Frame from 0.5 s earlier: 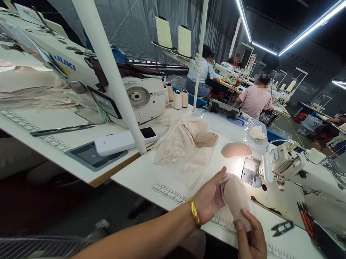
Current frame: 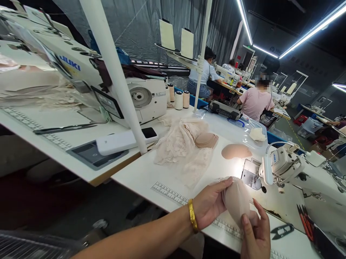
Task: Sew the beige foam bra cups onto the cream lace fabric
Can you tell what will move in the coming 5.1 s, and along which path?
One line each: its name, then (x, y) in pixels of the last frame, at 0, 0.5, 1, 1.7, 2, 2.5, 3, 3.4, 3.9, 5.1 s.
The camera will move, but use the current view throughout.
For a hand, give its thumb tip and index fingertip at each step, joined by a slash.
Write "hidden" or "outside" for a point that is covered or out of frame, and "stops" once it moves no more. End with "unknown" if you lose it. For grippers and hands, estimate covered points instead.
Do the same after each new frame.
beige foam cup with lace attached: (237, 200) (240, 202) (249, 198) (251, 203) (251, 203) (251, 202) (250, 191) (250, 189) (250, 185) (250, 184)
left hand: (235, 179)/(237, 183) (240, 183)/(241, 183) (255, 213)/(258, 211) (234, 192)/(243, 205) (235, 194)/(244, 204) (240, 195)/(241, 199) (240, 185)/(239, 186) (242, 184)/(241, 185) (244, 183)/(244, 186) (238, 183)/(245, 189)
right hand: (246, 214)/(255, 201) (248, 214)/(257, 200) (253, 215)/(259, 198) (264, 194)/(252, 189) (264, 195)/(254, 188) (265, 195)/(254, 190) (264, 196)/(255, 197) (266, 196)/(256, 193) (270, 190)/(263, 184) (266, 194)/(257, 191)

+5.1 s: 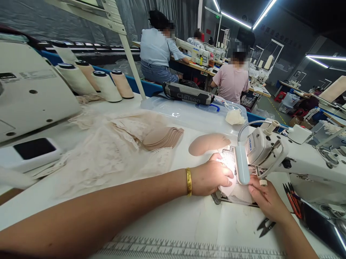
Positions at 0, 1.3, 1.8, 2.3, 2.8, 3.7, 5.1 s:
beige foam cup with lace attached: (230, 181) (230, 173) (229, 171) (226, 168) (224, 164) (224, 154) (225, 158)
left hand: (216, 183)/(225, 189) (216, 177)/(223, 183) (217, 177)/(227, 182) (225, 189)/(222, 187) (227, 183)/(221, 188) (218, 185)/(225, 187) (158, 171)/(159, 163)
right hand: (250, 187)/(240, 186) (249, 181)/(245, 175) (251, 182)/(247, 178) (245, 190)/(239, 188) (243, 189)/(236, 187) (269, 223)/(264, 213) unknown

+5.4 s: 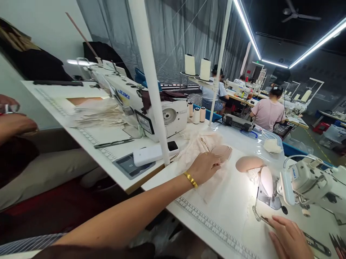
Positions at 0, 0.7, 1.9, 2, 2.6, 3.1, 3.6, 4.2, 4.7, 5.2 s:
cream lace piece: (208, 180) (244, 218) (239, 224) (239, 224) (258, 201) (255, 208) (257, 213) (258, 212) (259, 200) (258, 198)
beige foam bra cup: (221, 151) (221, 151) (245, 201) (245, 200) (263, 191) (263, 203) (264, 207) (264, 206) (268, 205) (267, 205)
left hand: (220, 166)/(218, 169) (255, 203)/(246, 195) (243, 186)/(245, 187) (245, 189)/(249, 188) (254, 188)/(250, 190) (255, 205)/(252, 206) (259, 207)/(257, 206) (261, 208)/(260, 208) (267, 201)/(267, 202) (268, 202)/(265, 203)
right hand: (272, 234)/(268, 221) (261, 204)/(258, 213) (266, 204)/(258, 206) (259, 207)/(257, 208) (278, 209)/(267, 199) (277, 211)/(264, 203) (278, 218)/(265, 212) (275, 217)/(267, 209) (278, 209)/(271, 203) (279, 211)/(272, 204)

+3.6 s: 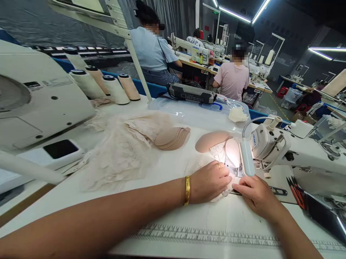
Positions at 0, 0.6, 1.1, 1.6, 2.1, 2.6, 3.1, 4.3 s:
cream lace piece: (223, 193) (225, 190) (226, 177) (225, 175) (221, 167) (202, 177) (206, 216) (216, 208)
beige foam bra cup: (230, 183) (231, 182) (236, 179) (235, 178) (234, 173) (222, 179) (218, 212) (224, 203)
left hand: (225, 185)/(223, 185) (227, 186)/(226, 185) (234, 176)/(234, 176) (235, 176)/(232, 177) (234, 170)/(232, 170) (225, 243)/(228, 223) (204, 182)/(214, 194) (215, 182)/(220, 187)
right hand: (244, 188)/(231, 188) (242, 189)/(233, 184) (245, 179)/(238, 176) (246, 181)/(239, 176) (247, 178)/(241, 176) (231, 182)/(236, 167) (229, 211)/(239, 185) (230, 203)/(239, 180)

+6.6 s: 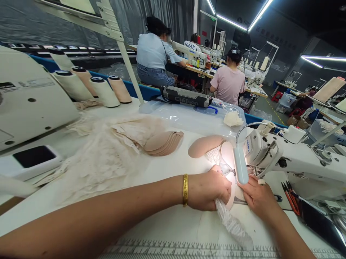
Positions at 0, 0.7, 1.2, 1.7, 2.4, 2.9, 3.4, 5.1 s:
cream lace piece: (231, 216) (233, 200) (229, 197) (234, 189) (230, 180) (231, 195) (231, 188) (232, 187)
beige foam bra cup: (230, 191) (231, 183) (230, 176) (231, 173) (230, 175) (230, 189) (230, 181) (231, 177)
left hand: (219, 205)/(217, 210) (217, 188)/(218, 194) (218, 186)/(214, 190) unknown
right hand: (247, 188)/(237, 188) (247, 190)/(235, 188) (243, 196)/(235, 200) (251, 183)/(245, 178) (237, 197)/(235, 181) (250, 187)/(236, 184) (247, 186)/(234, 179) (250, 186)/(243, 186)

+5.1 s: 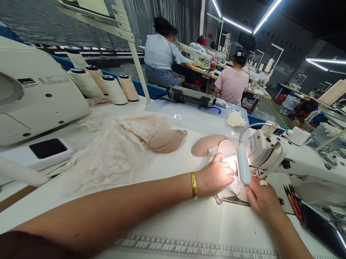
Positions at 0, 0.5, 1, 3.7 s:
beige foam cup with lace attached: (224, 148) (224, 148) hidden outside
cream lace piece: (234, 187) (232, 184) (229, 173) (219, 203)
beige foam bra cup: (232, 178) (232, 173) (230, 167) (226, 196)
right hand: (251, 187)/(245, 188) (247, 191)/(239, 192) (246, 187)/(240, 188) (228, 204)/(223, 191)

